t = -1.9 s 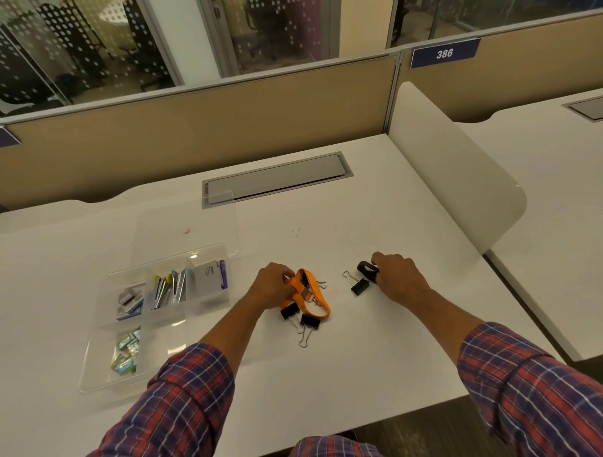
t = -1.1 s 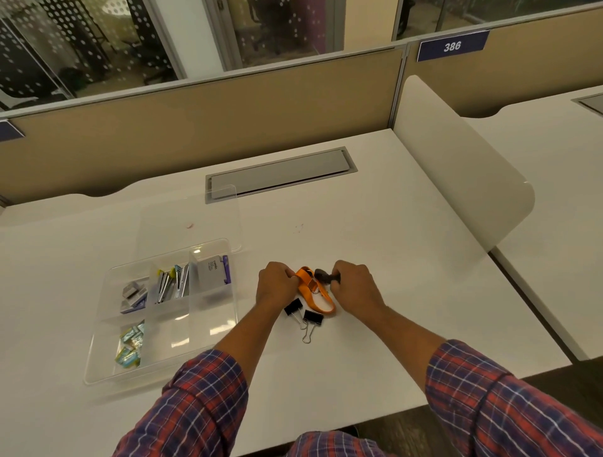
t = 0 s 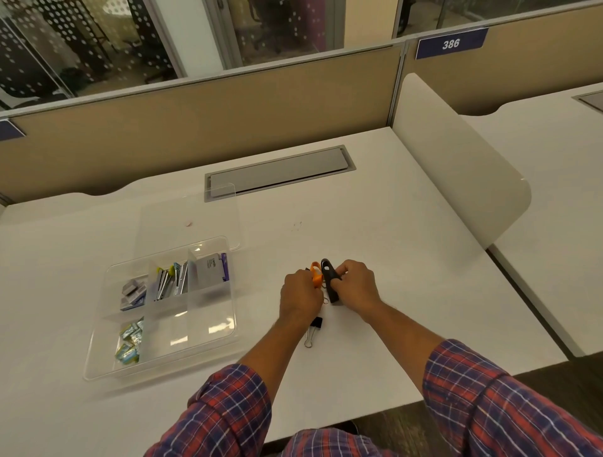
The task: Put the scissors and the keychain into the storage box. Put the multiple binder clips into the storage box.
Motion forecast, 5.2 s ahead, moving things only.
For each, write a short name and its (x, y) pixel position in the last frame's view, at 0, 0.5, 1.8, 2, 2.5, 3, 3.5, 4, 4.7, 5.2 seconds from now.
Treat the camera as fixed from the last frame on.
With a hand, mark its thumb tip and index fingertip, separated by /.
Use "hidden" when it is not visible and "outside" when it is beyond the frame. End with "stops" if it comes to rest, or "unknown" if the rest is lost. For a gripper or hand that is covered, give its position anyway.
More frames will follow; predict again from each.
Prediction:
orange lanyard keychain: (317, 276) (288, 260) (112, 329) (116, 328) (168, 306) (189, 311) (187, 313) (173, 332) stops
black lanyard strap: (330, 279) (318, 254) (149, 320) (152, 323) (158, 323) stops
black binder clip: (292, 310) (292, 310) (292, 310) (292, 310) (292, 310) (292, 310) (292, 310) (294, 315) (296, 321) (287, 292)
left hand: (315, 284)/(314, 292) (288, 263)/(285, 266) (106, 336)/(109, 337) (109, 334)/(113, 334) (154, 316)/(157, 323) (178, 327)/(175, 324) (177, 326)/(183, 314) (220, 317)/(210, 291) (281, 321)/(304, 301) (291, 300)/(290, 291)
right hand: (335, 283)/(335, 279) (320, 259)/(322, 254) (168, 330)/(169, 330) (153, 335)/(170, 331) (189, 304)/(194, 306) (211, 308)/(216, 302) (222, 314)/(227, 304) (234, 314)/(246, 283) (352, 294)/(353, 272) (347, 278)/(348, 272)

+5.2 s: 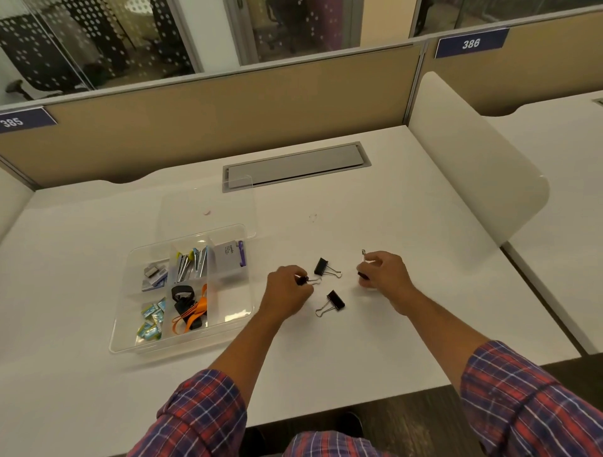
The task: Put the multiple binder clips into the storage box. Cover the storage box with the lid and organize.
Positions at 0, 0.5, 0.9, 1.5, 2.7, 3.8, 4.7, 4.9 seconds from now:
black binder clip: (302, 280) hidden hidden hidden hidden (221, 305) stops
black binder clip: (334, 302) (334, 302) (335, 302) (330, 279) (244, 307) stops
black binder clip: (323, 268) (323, 268) (324, 268) (307, 249) (226, 276) (240, 287) stops
black binder clip: (364, 274) (355, 279) hidden hidden (228, 300) stops
left hand: (306, 287)/(306, 279) (317, 258)/(316, 255) (322, 279)/(327, 254) (312, 257)/(308, 251) (223, 288)/(223, 267) (184, 266)/(181, 245) (153, 231)/(151, 235) (150, 232)/(151, 233)
right hand: (361, 267)/(363, 263) (337, 288)/(339, 281) (345, 311)/(333, 289) (320, 289)/(326, 282) (250, 267)/(243, 262) (229, 263)/(240, 245) (242, 209)/(255, 216) (248, 214)/(254, 217)

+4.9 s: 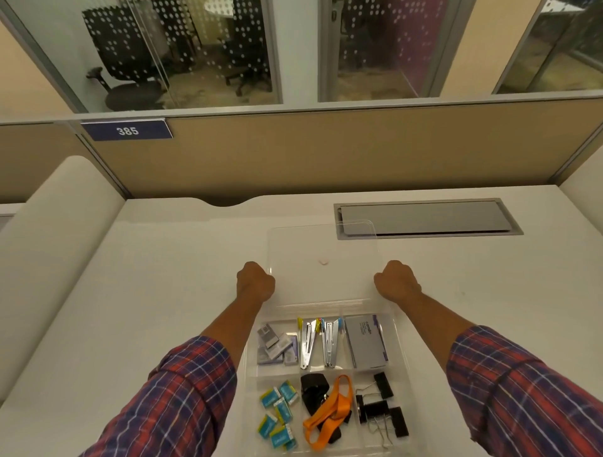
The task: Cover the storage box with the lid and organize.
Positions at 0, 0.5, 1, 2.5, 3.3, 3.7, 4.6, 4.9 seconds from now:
clear plastic lid: (323, 262) (320, 231) (315, 252) (325, 372) stops
left hand: (263, 282)/(265, 283) (260, 259)/(259, 248) (239, 258)/(237, 246) (243, 352)/(250, 369) (241, 353)/(254, 361) (240, 387)/(235, 360) (289, 400)/(257, 364) (279, 375)/(246, 344)
right hand: (381, 278)/(385, 282) (382, 243)/(387, 240) (393, 246)/(387, 247) (400, 339)/(402, 326) (404, 348)/(403, 330) (409, 383)/(416, 359) (329, 425)/(344, 381) (362, 382)/(389, 349)

